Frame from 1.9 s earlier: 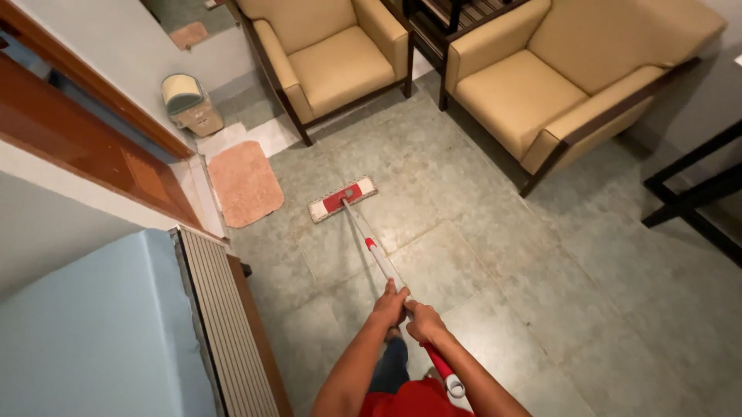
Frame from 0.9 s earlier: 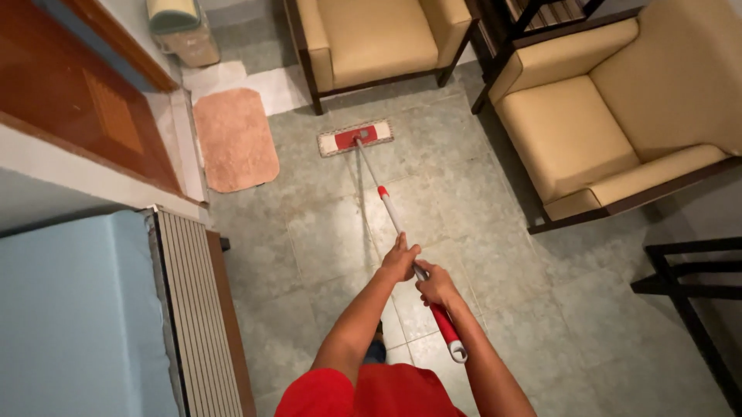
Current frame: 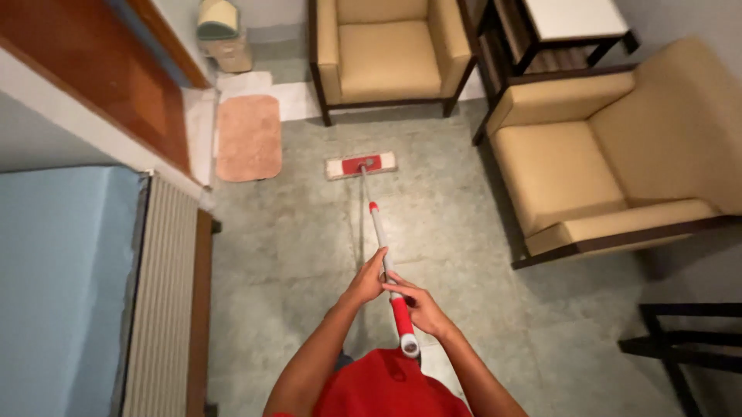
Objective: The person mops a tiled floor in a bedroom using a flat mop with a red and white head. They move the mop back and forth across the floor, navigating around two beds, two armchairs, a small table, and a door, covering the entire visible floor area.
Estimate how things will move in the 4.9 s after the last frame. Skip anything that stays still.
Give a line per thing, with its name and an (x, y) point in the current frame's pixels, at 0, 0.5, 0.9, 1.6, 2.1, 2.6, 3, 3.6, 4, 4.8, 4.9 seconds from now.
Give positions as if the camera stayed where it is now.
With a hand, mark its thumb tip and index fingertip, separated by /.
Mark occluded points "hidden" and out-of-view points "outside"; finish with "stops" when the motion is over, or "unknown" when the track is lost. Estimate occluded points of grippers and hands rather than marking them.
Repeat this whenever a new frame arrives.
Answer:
red and white flat mop: (373, 207) (379, 215) (365, 245) (369, 337) (432, 353) (510, 346) (537, 318) (531, 270) (520, 240) (518, 152) (511, 144)
left hand: (384, 274)/(387, 246) (401, 319)/(412, 290) (405, 368)/(399, 351) outside outside outside (562, 405)/(547, 359) (537, 320)/(548, 301) (555, 289)/(551, 266) (551, 175)/(549, 165) (541, 166)/(540, 153)
right hand: (393, 304)/(380, 286) (386, 293)/(375, 274) (371, 319)/(366, 301) (383, 405)/(375, 387) outside/(430, 401) outside/(511, 404) (568, 390)/(565, 368) (588, 353)/(583, 338) (596, 313)/(586, 294) (600, 169)/(597, 166) (587, 155)/(583, 152)

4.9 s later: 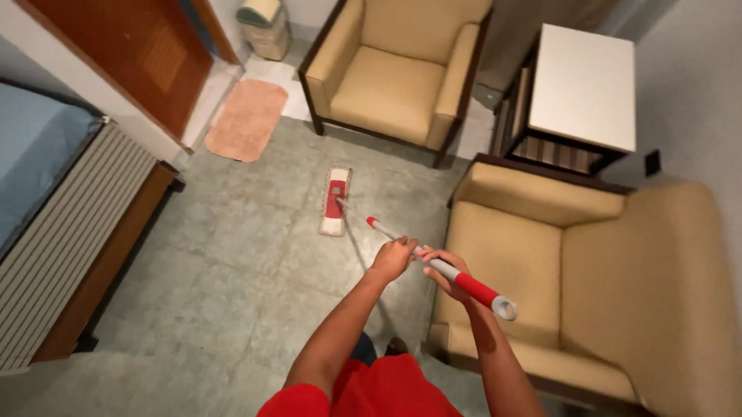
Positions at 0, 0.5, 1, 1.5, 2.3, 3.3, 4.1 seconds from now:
red and white flat mop: (372, 221) (367, 161) (352, 112) (304, 120) (266, 93) (186, 68) (133, 102)
left hand: (415, 257)/(418, 244) (422, 179)/(424, 168) (412, 119)/(409, 109) (362, 109)/(353, 106) (306, 76)/(299, 75) (214, 47)/(203, 49) (173, 83)/(163, 88)
right hand: (422, 268)/(421, 262) (439, 172)/(438, 167) (429, 84)/(425, 83) (372, 87)/(367, 86) (314, 41)/(310, 40) (210, 12)/(204, 18) (173, 56)/(165, 61)

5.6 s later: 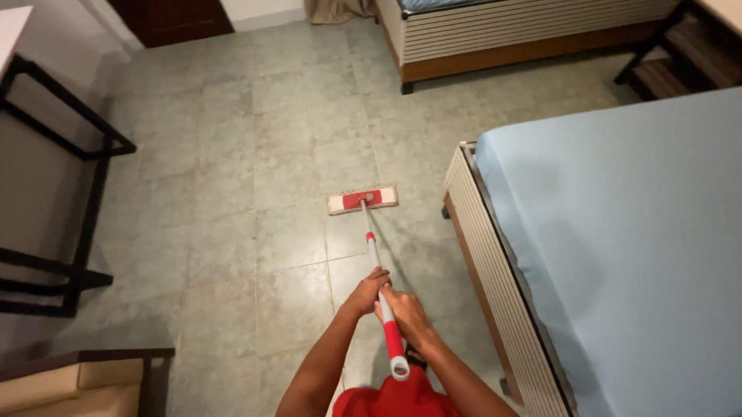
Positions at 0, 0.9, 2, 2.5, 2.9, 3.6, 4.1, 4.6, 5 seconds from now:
red and white flat mop: (370, 237) (348, 158) (348, 75) (345, 44) (329, 15) outside outside outside outside
left hand: (392, 293)/(394, 285) (373, 203)/(374, 200) (372, 116)/(372, 113) (369, 84)/(368, 83) (357, 52)/(354, 52) (342, 19)/(341, 12) outside outside outside
right hand: (375, 304)/(378, 288) (354, 211)/(356, 196) (362, 113)/(362, 102) (358, 79)/(358, 69) (344, 43)/(343, 37) (331, 0)/outside outside outside outside

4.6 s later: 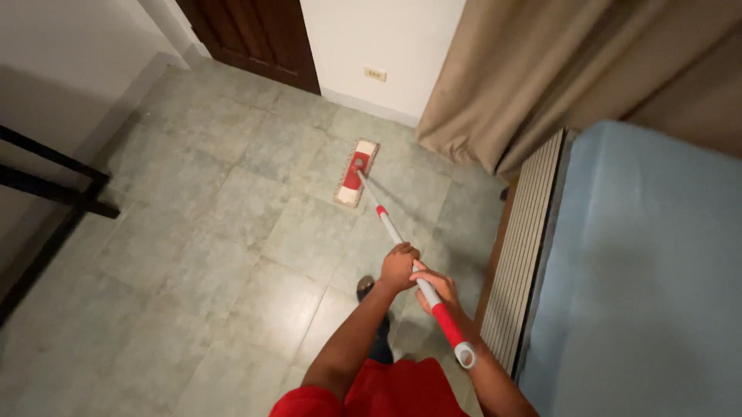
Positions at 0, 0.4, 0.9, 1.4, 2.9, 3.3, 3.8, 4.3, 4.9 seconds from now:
red and white flat mop: (380, 211) (356, 147) (326, 114) (305, 78) (185, 19) (147, 2) outside (102, 22) (102, 54)
left hand: (425, 268)/(417, 262) (407, 195)/(400, 191) (383, 155)/(375, 152) (364, 111)/(355, 111) (248, 44)/(241, 41) (209, 16)/(202, 18) outside/(168, 1) (156, 29)/(154, 29) (158, 62)/(157, 64)
right hand: (419, 288)/(409, 279) (403, 201)/(391, 191) (376, 152)/(363, 144) (361, 101)/(350, 94) (230, 32)/(225, 24) (202, 11)/(190, 5) outside (164, 8)/(153, 3) (155, 22)/(145, 19)

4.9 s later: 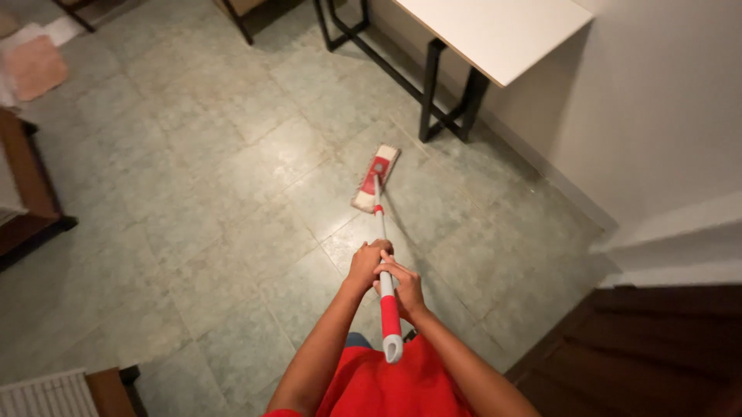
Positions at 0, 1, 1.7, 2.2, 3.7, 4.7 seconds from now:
red and white flat mop: (378, 210) (301, 144) (247, 97) (217, 44) outside outside
left hand: (390, 256)/(391, 253) (351, 186)/(349, 181) (296, 135)/(295, 128) (255, 89)/(244, 75) (175, 13)/(176, 14) outside
right hand: (373, 281)/(375, 272) (337, 178)/(336, 170) (272, 125)/(271, 118) (240, 74)/(239, 74) (145, 1)/outside outside

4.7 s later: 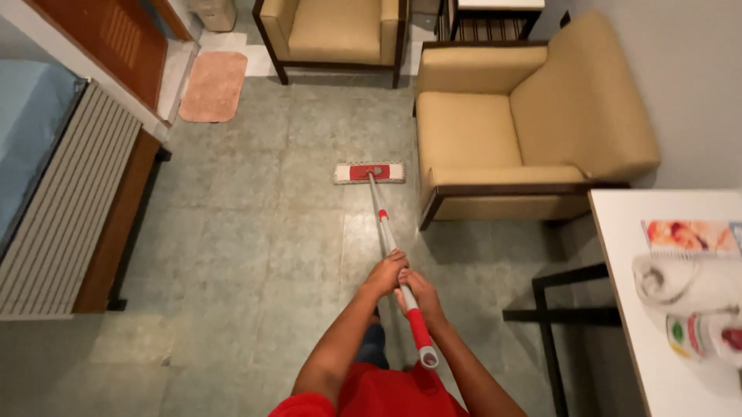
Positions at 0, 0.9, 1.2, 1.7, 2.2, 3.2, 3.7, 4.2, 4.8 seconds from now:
red and white flat mop: (383, 215) (377, 133) (383, 102) (385, 67) (342, 41) outside outside outside outside
left hand: (407, 277)/(410, 267) (410, 197)/(413, 171) (424, 152)/(420, 145) (429, 114)/(415, 116) (386, 78)/(379, 85) (288, 5)/(286, 16) outside outside outside
right hand: (396, 289)/(399, 283) (403, 179)/(401, 173) (413, 122)/(413, 128) (415, 79)/(414, 85) (375, 36)/(377, 43) outside outside outside outside

